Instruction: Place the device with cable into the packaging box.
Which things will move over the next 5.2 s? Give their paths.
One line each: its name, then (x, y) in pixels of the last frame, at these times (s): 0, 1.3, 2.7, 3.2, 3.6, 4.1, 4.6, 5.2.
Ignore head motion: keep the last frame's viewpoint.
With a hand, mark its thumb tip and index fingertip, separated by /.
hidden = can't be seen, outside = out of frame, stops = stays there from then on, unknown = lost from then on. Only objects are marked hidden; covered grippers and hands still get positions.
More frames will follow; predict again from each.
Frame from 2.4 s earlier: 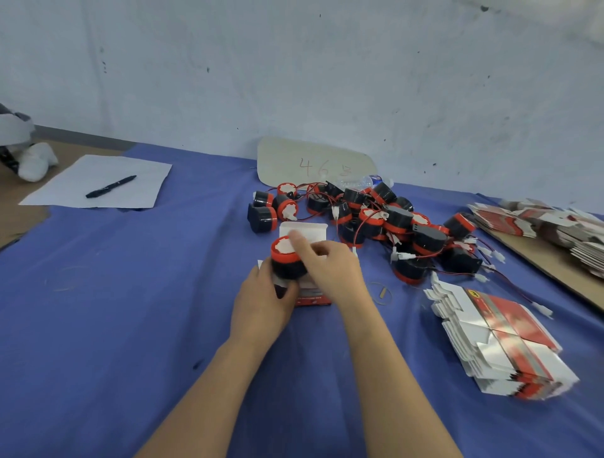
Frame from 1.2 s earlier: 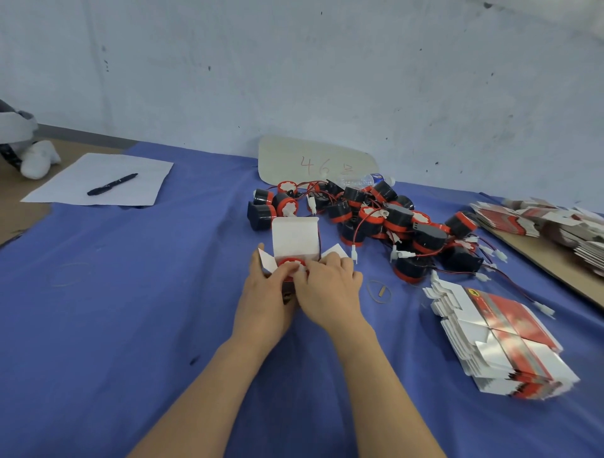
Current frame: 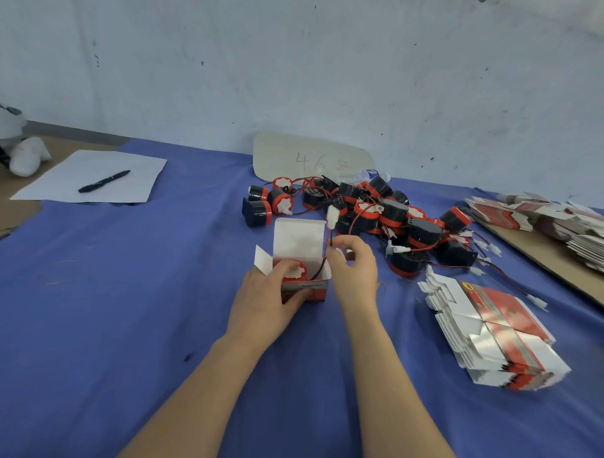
red and white packaging box: (300, 276) (286, 269) (290, 272) (290, 271) (292, 275) (288, 271) (289, 271) (291, 275)
right hand: (330, 248)/(325, 242) (309, 255)/(300, 258) (318, 249)/(307, 241) (298, 254)/(306, 235) (312, 258)/(316, 237) (305, 257)/(291, 236) (300, 255)/(297, 258) (321, 261)/(310, 261)

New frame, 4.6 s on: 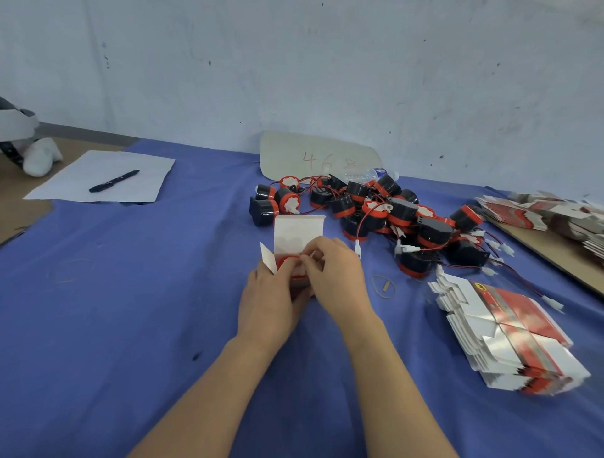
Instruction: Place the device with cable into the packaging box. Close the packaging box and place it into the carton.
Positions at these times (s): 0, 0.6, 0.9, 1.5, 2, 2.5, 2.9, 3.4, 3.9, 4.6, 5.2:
left hand: (308, 282)/(303, 258) (309, 284)/(302, 258) (310, 282)/(302, 259) (308, 281)/(300, 259) (303, 276)/(261, 224) (297, 272)/(286, 254) (273, 264)/(273, 245) (267, 263)/(281, 257) (286, 268)/(293, 249) (272, 260)/(245, 243) (271, 260)/(265, 248)
right hand: (307, 254)/(304, 257) (329, 261)/(317, 261) (325, 258)/(318, 252) (306, 262)/(306, 274) (302, 264)/(302, 271) (298, 262)/(299, 279) (292, 261)/(304, 238) (312, 274)/(294, 244) (303, 269)/(298, 250) (305, 260)/(317, 248) (292, 262)/(298, 254)

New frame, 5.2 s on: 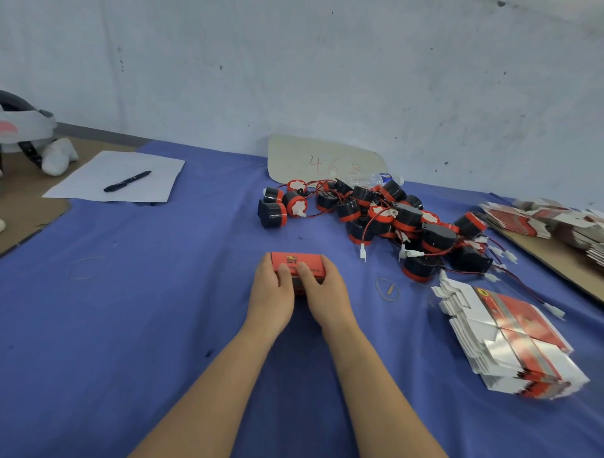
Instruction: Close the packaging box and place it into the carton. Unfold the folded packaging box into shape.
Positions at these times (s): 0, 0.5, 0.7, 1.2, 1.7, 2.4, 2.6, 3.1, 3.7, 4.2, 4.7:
red and white packaging box: (296, 270) (295, 270) (295, 270) (291, 268) outside hidden hidden hidden hidden hidden hidden
red and white packaging box: (512, 330) (512, 330) (512, 330) (512, 330) (512, 330) (512, 330) (512, 330) (516, 321) (515, 239) (318, 230) (298, 238)
left hand: (280, 262)/(274, 249) (282, 268)/(263, 245) (278, 267)/(275, 251) (280, 261)/(273, 248) outside outside outside (487, 314)/(462, 318) (445, 222)/(463, 227) (293, 229)/(304, 223) (279, 229)/(271, 219)
right hand: (300, 263)/(305, 256) (298, 266)/(316, 252) (297, 267)/(312, 255) (309, 266)/(316, 248) outside outside outside (534, 333)/(555, 327) (551, 264)/(587, 263) (334, 233)/(342, 216) (342, 232)/(322, 238)

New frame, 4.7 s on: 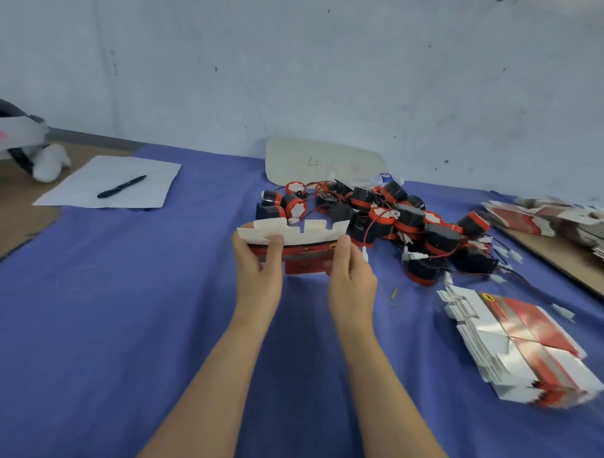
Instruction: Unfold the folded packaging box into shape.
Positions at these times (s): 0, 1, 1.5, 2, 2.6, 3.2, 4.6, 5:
red and white packaging box: (297, 245) (312, 268) (308, 264) (293, 277) (304, 279) (307, 284) (306, 275) (309, 287)
left hand: (278, 235)/(269, 225) (291, 238)/(292, 215) (289, 260)/(290, 221) (265, 254)/(283, 237) (264, 239)/(292, 237) (265, 237)/(295, 234) (284, 275)/(279, 245) (269, 268)/(295, 264)
right hand: (344, 236)/(322, 243) (333, 252)/(322, 230) (325, 241)/(310, 234) (291, 259)/(289, 261) (290, 270)/(296, 258) (292, 270)/(293, 264) (317, 274)/(309, 289) (329, 270)/(316, 259)

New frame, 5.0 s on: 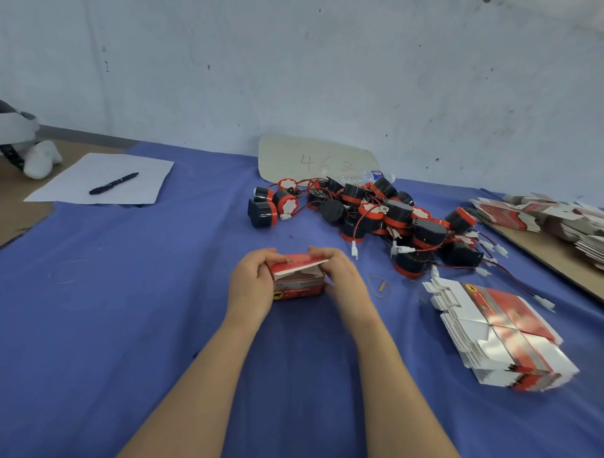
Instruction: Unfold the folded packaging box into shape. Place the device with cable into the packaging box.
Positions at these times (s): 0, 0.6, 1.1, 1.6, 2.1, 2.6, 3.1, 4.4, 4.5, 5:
red and white packaging box: (298, 279) (295, 275) (296, 280) (289, 258) (286, 260) (284, 262) (286, 264) (302, 270) (300, 270) (282, 251)
left hand: (260, 261)/(285, 256) (309, 281)/(295, 248) (274, 233)/(259, 227) (242, 222)/(282, 222) (256, 222)/(283, 229) (248, 221)/(286, 229) (255, 223)/(290, 233) (304, 273)/(282, 285) (317, 286)/(284, 266) (288, 266)/(236, 227)
right hand: (318, 262)/(305, 251) (306, 261)/(297, 251) (309, 245)/(305, 266) (330, 239)/(317, 238) (328, 250)/(326, 257) (309, 245)/(292, 251) (315, 246)/(301, 254) (337, 268)/(333, 284) (335, 265)/(331, 282) (333, 242)/(339, 232)

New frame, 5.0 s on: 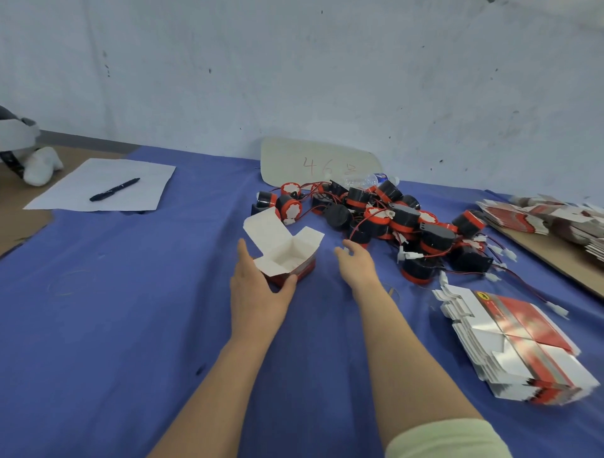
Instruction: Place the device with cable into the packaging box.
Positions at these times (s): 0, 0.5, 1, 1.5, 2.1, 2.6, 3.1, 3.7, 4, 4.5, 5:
red and white packaging box: (287, 260) (287, 259) (278, 261) (285, 265) (292, 269) (288, 266) (301, 273) (294, 276) (299, 276) stops
round black and red device with cable: (405, 219) (405, 219) (327, 275) (339, 276) (346, 257) (342, 270) (303, 267) (289, 275) stops
left hand: (293, 275)/(239, 235) (298, 271)/(222, 235) (277, 274)/(247, 253) (289, 280)/(269, 262) (305, 285)/(268, 270) (293, 280)/(267, 266) (312, 291)/(294, 277) (296, 269)/(285, 268) (298, 270)/(277, 269) (301, 270)/(285, 274) (302, 273)/(281, 266)
right hand: (339, 249)/(344, 238) (340, 252)/(335, 248) (386, 218)/(377, 202) (333, 288)/(342, 261) (328, 271)/(350, 264) (329, 271)/(357, 251) (298, 265)/(310, 240) (323, 263)/(306, 256) (355, 237)/(372, 226) (300, 262)/(297, 251) (331, 253)/(324, 264)

